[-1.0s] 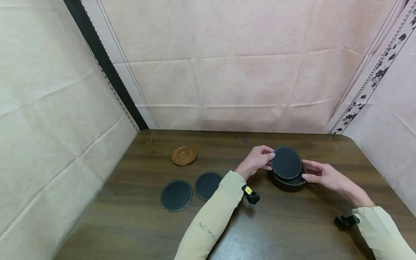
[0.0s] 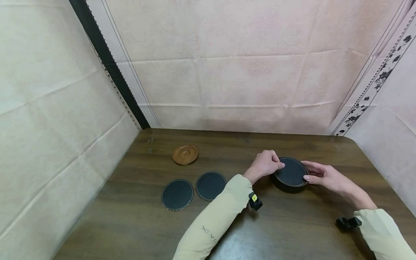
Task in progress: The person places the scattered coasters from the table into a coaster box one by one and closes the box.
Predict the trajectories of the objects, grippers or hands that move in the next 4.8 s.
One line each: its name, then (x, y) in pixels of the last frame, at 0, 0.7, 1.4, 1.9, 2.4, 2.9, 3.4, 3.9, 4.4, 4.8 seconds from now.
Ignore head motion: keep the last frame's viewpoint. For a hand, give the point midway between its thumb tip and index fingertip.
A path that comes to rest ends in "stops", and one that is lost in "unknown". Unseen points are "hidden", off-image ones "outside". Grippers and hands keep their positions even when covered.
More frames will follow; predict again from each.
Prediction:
black round coaster: (211, 186) (211, 186) (211, 186) (211, 186) (211, 186) (212, 187) (210, 188) (213, 190) (233, 179) (249, 169)
left hand: (281, 166) (266, 165) (244, 170) (226, 172) (217, 175) (216, 181) (213, 180) (216, 175) (229, 166) (240, 158)

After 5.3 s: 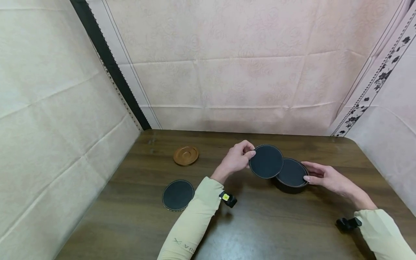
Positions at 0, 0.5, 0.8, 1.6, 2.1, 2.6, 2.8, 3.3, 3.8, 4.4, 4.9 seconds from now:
black round coaster: (266, 161) (276, 161) (282, 162) (290, 169) (290, 173) stops
left hand: (254, 153) (263, 154) (268, 155) (277, 164) (272, 161) (262, 162) (254, 164) (235, 171) (207, 172) (189, 183) (184, 188)

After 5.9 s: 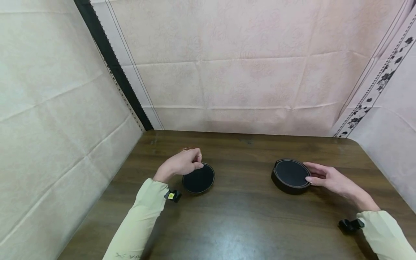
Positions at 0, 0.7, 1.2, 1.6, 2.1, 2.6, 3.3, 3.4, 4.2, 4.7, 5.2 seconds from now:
black round coaster: (198, 178) (231, 167) (256, 165) (271, 165) (285, 168) (290, 170) stops
left hand: (200, 165) (223, 157) (244, 157) (259, 158) (273, 159) (277, 160) (276, 161) (276, 162) (238, 153) (211, 150) (196, 149)

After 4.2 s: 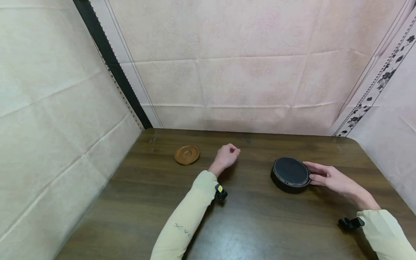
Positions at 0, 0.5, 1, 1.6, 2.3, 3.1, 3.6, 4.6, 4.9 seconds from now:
brown wooden round coaster: (187, 155) (187, 155) (187, 155) (187, 155) (188, 154) (201, 147) (207, 145) (241, 147) (251, 149)
left hand: (237, 152) (210, 149) (195, 148) (182, 148) (177, 149) (195, 136) (199, 134) (231, 136) (241, 138)

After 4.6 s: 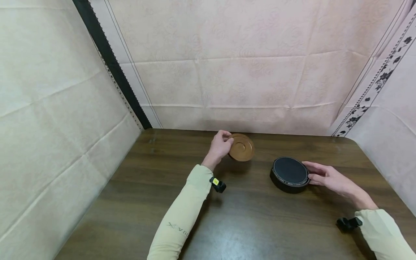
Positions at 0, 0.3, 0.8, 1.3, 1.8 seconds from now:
brown wooden round coaster: (240, 147) (251, 149) (268, 152) (280, 160) (286, 164)
left hand: (231, 137) (240, 138) (257, 142) (269, 150) (274, 154)

